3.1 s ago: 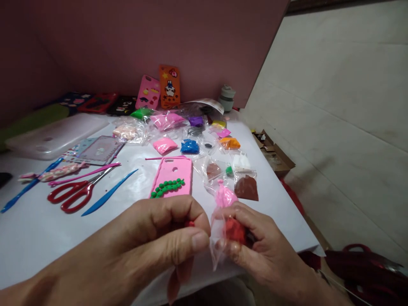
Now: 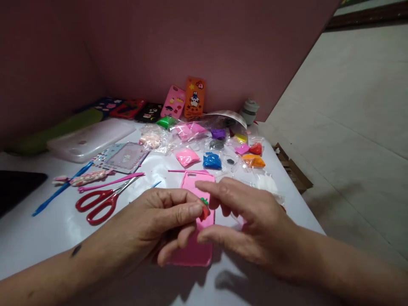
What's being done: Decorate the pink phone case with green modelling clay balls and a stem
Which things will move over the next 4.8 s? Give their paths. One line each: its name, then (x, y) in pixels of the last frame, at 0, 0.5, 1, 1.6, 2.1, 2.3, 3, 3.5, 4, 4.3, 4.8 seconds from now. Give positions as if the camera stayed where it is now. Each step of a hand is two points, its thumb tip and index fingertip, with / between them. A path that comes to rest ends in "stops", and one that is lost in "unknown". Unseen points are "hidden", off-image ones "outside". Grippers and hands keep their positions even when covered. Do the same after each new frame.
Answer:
piece of red clay: (204, 212) (187, 203) (189, 208) (191, 215) (193, 215) (189, 213) (192, 215) (186, 208) (194, 218) (193, 215) (200, 223)
small red clay ball: hidden (217, 198) (221, 195) (226, 191) (224, 195) (225, 200) (224, 202) (220, 200) hidden hidden hidden
left hand: (215, 208)/(195, 236) (194, 189)/(204, 206) (199, 215)/(202, 230) (198, 204)/(198, 213) (201, 214)/(207, 213) (199, 216)/(197, 213) (200, 216)/(199, 217) (196, 198)/(197, 224) (197, 198)/(207, 204) (198, 203)/(199, 212) (198, 224)/(207, 227)
right hand: (195, 222)/(192, 194) (217, 200)/(210, 200) (223, 181)/(219, 183) (220, 193)/(215, 186) (221, 193)/(215, 189) (221, 200)/(217, 188) (220, 205)/(220, 200) (216, 200)/(212, 199) (215, 201)/(216, 206) (206, 215)/(208, 217) (197, 235)/(195, 236)

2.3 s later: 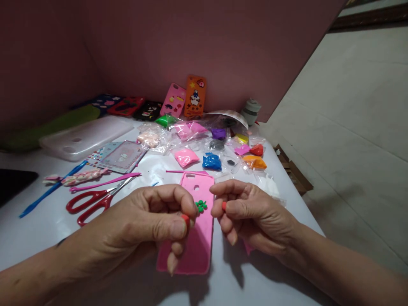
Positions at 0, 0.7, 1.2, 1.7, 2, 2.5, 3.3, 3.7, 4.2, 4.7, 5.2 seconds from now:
piece of red clay: (186, 220) (189, 222) (183, 214) (190, 225) (190, 221) (197, 230) (200, 234) (200, 224) (194, 240) (191, 220) (195, 221)
small red clay ball: (224, 207) (224, 208) (219, 206) hidden hidden hidden hidden hidden hidden (233, 228) (233, 232)
left hand: (195, 224)/(194, 219) (198, 223)/(197, 223) (194, 202)/(194, 231) (195, 203)/(206, 209) (195, 208)/(197, 217) (195, 231)/(204, 235) (195, 233)/(206, 241) (200, 231)/(204, 227) (199, 247)/(199, 259) (198, 218)/(202, 220) (201, 215)/(203, 222)
right hand: (221, 206)/(216, 192) (219, 212)/(219, 205) (215, 205)/(210, 203) (213, 206)/(214, 211) (204, 222)/(206, 223) (194, 244)/(192, 244) (186, 248)/(199, 240) (195, 232)/(206, 232) (195, 238)/(209, 240) (237, 227)/(240, 242) (234, 227)/(233, 246)

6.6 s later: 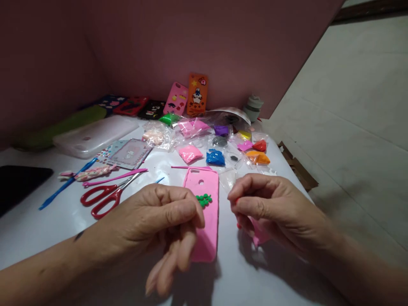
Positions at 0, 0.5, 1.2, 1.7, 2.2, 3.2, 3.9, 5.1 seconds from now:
piece of red clay: (194, 211) (193, 223) (195, 219) (196, 221) (192, 219) (192, 220) (196, 223) (199, 213)
small red clay ball: (242, 196) (235, 203) (236, 212) (238, 210) (243, 202) (239, 197) (237, 209) (232, 214)
left hand: (202, 203)/(201, 235) (204, 233)/(206, 230) (205, 225)/(207, 226) (206, 228)/(212, 230) (198, 218)/(198, 237) (193, 226)/(194, 231) (207, 228)/(207, 224) (206, 206)/(205, 221)
right hand: (227, 201)/(231, 201) (228, 200)/(228, 203) (228, 220)/(228, 210) (227, 213)/(229, 205) (236, 191)/(233, 214) (236, 190)/(224, 200) (227, 214)/(228, 211) (228, 214)/(221, 213)

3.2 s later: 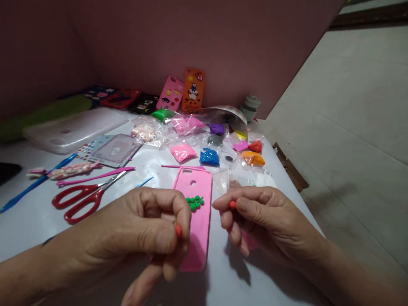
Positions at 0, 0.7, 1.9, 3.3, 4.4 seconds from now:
piece of red clay: (178, 230) (182, 236) (188, 222) (188, 212) (201, 239)
small red clay ball: (233, 205) (230, 217) (224, 223) hidden hidden
left hand: (179, 238)/(180, 242) (194, 243)/(195, 236) (195, 214)/(194, 230) (195, 213)/(207, 215) (199, 232)/(200, 242)
right hand: (229, 197)/(216, 207) (219, 223)/(220, 218) (220, 223)/(213, 221) (235, 223)/(238, 242) (187, 249)/(213, 242)

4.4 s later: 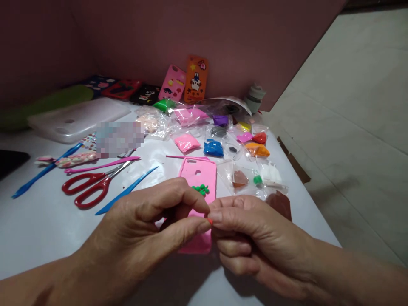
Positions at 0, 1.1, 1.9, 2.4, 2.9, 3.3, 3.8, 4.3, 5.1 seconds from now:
small red clay ball: hidden hidden hidden (229, 213) (230, 204) (230, 206) (231, 209) (227, 207) (233, 203)
left hand: (207, 215)/(208, 224) (189, 212)/(201, 218) (176, 176)/(176, 192) (186, 182)/(179, 198) (185, 182)/(179, 194) (189, 181)/(179, 192) (177, 189)/(172, 188) (183, 185)/(175, 188) (183, 166)/(185, 173)
right hand: (198, 229)/(222, 224) (192, 212)/(210, 225) (205, 223)/(215, 228) (222, 210)/(220, 210) (219, 187)/(218, 223) (215, 187)/(224, 208) (224, 188)/(217, 206) (227, 202)/(208, 209) (230, 186)/(221, 228)

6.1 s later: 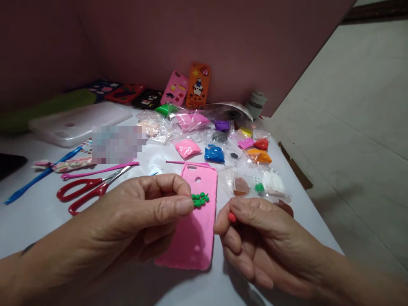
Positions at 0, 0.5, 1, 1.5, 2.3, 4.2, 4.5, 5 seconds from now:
piece of red clay: (186, 200) (180, 203) (173, 206) (180, 216) (189, 231) hidden hidden hidden
left hand: (196, 198)/(181, 217) (192, 195)/(175, 213) (194, 189)/(202, 212) (194, 213)/(210, 223) (198, 217)/(218, 228) unknown
right hand: (227, 199)/(215, 229) (223, 211)/(203, 215) (214, 229)/(213, 234) (219, 242)/(213, 250) (224, 232)/(209, 240) (253, 124)/(254, 122) stops

